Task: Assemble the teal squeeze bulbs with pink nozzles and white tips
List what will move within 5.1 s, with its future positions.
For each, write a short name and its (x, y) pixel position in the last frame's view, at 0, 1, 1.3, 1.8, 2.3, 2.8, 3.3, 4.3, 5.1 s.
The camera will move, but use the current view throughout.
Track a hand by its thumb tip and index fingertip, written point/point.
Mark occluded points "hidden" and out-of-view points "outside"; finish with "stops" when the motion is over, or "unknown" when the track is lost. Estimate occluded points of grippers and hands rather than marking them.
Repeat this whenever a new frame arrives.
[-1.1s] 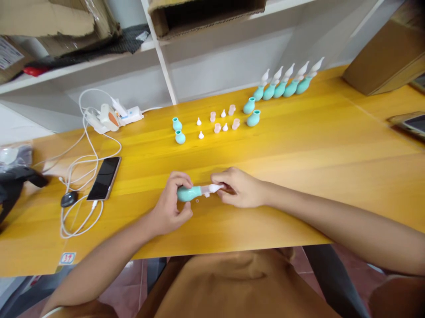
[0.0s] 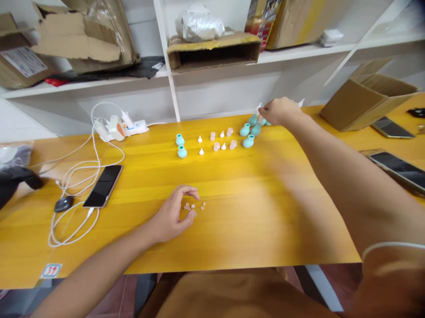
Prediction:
white pointed tip: (224, 147) (224, 147) (224, 147) (224, 148) (226, 152) (226, 154) (226, 154) (223, 162) (206, 201)
left hand: (191, 209)/(195, 192) (191, 208)/(197, 194) (187, 200)/(192, 188) (191, 206)/(197, 203) (186, 208)/(194, 199) (186, 206)/(194, 200) (186, 207)/(195, 201) (193, 201)/(193, 200) (200, 211)/(196, 208)
right hand: (260, 110)/(269, 116) (246, 136)/(239, 136) (231, 146)/(225, 143) (228, 149)/(225, 146) (228, 149)/(227, 150) (228, 149)/(229, 148) (228, 151)/(226, 147) (219, 149)/(230, 164) (205, 188)/(211, 204)

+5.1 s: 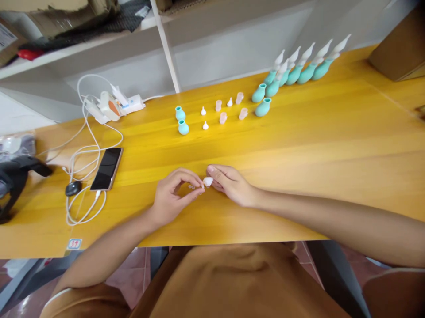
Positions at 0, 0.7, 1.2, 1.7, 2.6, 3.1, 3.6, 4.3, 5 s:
white pointed tip: (208, 181) (209, 182) (208, 187) (209, 190) (210, 189) (211, 178) (221, 155) (228, 156) (228, 156)
translucent pink nozzle: (243, 113) (243, 113) (243, 113) (243, 113) (243, 113) (243, 113) (243, 113) (243, 118) (243, 130)
left hand: (203, 191)/(198, 188) (202, 188)/(196, 185) (205, 194)/(198, 189) (206, 197)/(200, 190) (207, 198)/(199, 190) (203, 193)/(201, 182) (193, 179)/(196, 179) (192, 183)/(198, 181) (198, 185)/(202, 185)
right hand: (207, 167)/(215, 183) (208, 168)/(214, 185) (205, 174)/(215, 190) (205, 178)/(216, 192) (205, 176)/(215, 191) (208, 166)/(218, 179) (221, 146)/(227, 150) (243, 123)/(238, 113) (238, 133)/(234, 124)

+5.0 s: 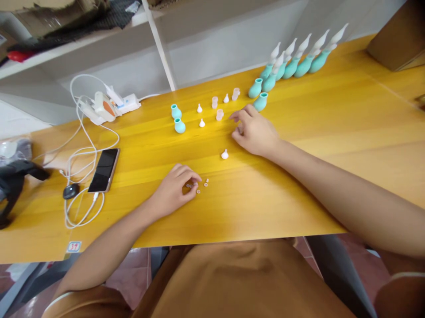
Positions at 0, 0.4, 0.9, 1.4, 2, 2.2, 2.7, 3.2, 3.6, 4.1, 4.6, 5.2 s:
translucent pink nozzle: (239, 126) (234, 131) (224, 138) (204, 178) (204, 183) (205, 182) (205, 180) (205, 180) (204, 182) (216, 189) (264, 190) (258, 187)
left hand: (196, 184)/(200, 184) (191, 182)/(195, 180) (193, 180)/(191, 180) (197, 186)/(192, 184) (198, 188)/(199, 186) (198, 188)/(200, 183) (197, 188)/(204, 179) (199, 191)/(202, 179) (203, 195)/(201, 174) (196, 186)/(199, 174) (204, 198)/(213, 188) (204, 198)/(213, 193)
right hand: (235, 130)/(231, 120) (236, 133)/(233, 123) (221, 146)/(220, 136) (203, 189)/(201, 178) (202, 195)/(201, 181) (203, 193)/(202, 179) (203, 190)/(203, 178) (205, 191)/(203, 178) (203, 192)/(203, 179) (217, 145)/(219, 154) (256, 205)/(254, 176) (257, 196)/(250, 184)

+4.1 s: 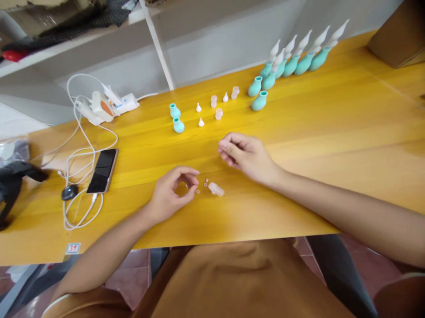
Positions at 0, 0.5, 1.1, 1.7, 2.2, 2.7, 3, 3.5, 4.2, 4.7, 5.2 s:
white pointed tip: (225, 153) (225, 153) (225, 153) (225, 153) (221, 160) (209, 178) (210, 179) (210, 173) (208, 188) (211, 192) (211, 195)
translucent pink nozzle: (216, 189) (265, 189) (258, 187) (201, 188) (196, 181) (194, 180) (194, 182) (192, 179) (197, 188) (199, 192) (200, 195)
left hand: (195, 185)/(198, 173) (204, 198)/(213, 188) (203, 198)/(213, 193) (203, 192)/(204, 184) (200, 185)/(197, 178) (198, 184)/(196, 177) (197, 185)/(196, 177) (196, 184)/(192, 177) (204, 193)/(200, 187) (206, 198)/(203, 191) (210, 202)/(205, 196)
right hand: (216, 144)/(219, 153) (256, 204)/(254, 176) (257, 195)/(250, 183) (214, 178)/(206, 174) (226, 162)/(219, 159) (212, 182)/(209, 180) (213, 185)/(207, 183) (212, 178)/(210, 178) (212, 193)/(211, 190) (212, 198)/(217, 192) (212, 204)/(225, 196)

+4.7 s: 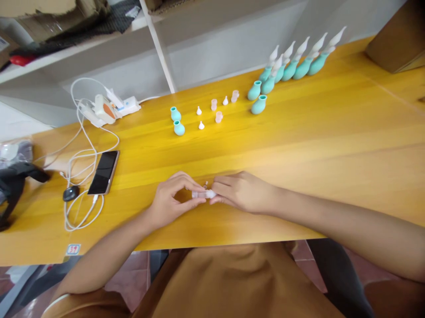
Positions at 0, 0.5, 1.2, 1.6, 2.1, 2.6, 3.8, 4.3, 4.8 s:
white pointed tip: (211, 194) (211, 198) (212, 193) (217, 181) (261, 103) (259, 106) (219, 173) (217, 180) (215, 184)
translucent pink nozzle: (199, 194) (201, 198) (200, 195) (205, 181) (254, 100) (252, 103) (207, 173) (206, 182) (205, 185)
teal squeeze bulb: (258, 105) (258, 105) (258, 105) (258, 105) (258, 105) (261, 104) (185, 181) (186, 187) (187, 189)
left hand: (206, 201)/(203, 194) (209, 205)/(204, 199) (209, 207)/(205, 192) (181, 185)/(197, 179) (186, 186)/(199, 184) (188, 187)/(201, 187) (187, 186)/(192, 173) (200, 191)/(200, 175) (200, 192)/(199, 180)
right hand: (211, 201)/(217, 195) (212, 207)/(224, 199) (213, 202)/(221, 198) (220, 186)/(230, 191) (260, 103)/(258, 117) (254, 108)/(254, 115) (222, 179)/(226, 180) (218, 185)/(228, 182) (211, 194)/(223, 183)

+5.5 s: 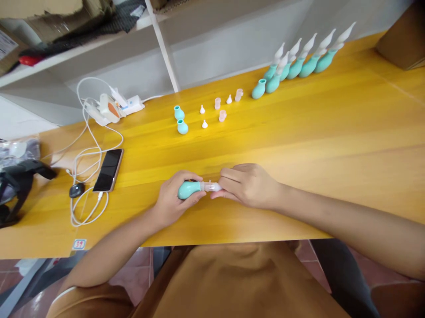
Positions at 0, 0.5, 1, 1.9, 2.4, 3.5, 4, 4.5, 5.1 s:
white pointed tip: (216, 186) (221, 191) (220, 192) (217, 191) (221, 184) (301, 50) (298, 50) (296, 54) (296, 54)
translucent pink nozzle: (207, 186) (212, 192) (211, 193) (208, 192) (213, 188) (295, 62) (293, 61) (291, 63) (291, 63)
teal squeeze bulb: (190, 189) (193, 196) (191, 194) (191, 195) (199, 194) (286, 78) stops
left hand: (205, 191)/(200, 181) (210, 204)/(202, 193) (210, 203)/(201, 189) (210, 199)/(199, 188) (208, 209)/(202, 183) (196, 198)/(202, 203) (197, 197)/(201, 203) (198, 197)/(201, 203) (201, 200)/(202, 206)
right hand: (213, 196)/(227, 189) (219, 201)/(233, 192) (219, 201)/(232, 192) (215, 199)/(229, 191) (222, 180)/(232, 190) (294, 49)/(314, 44) (292, 46)/(310, 44) outside (230, 84)/(236, 84)

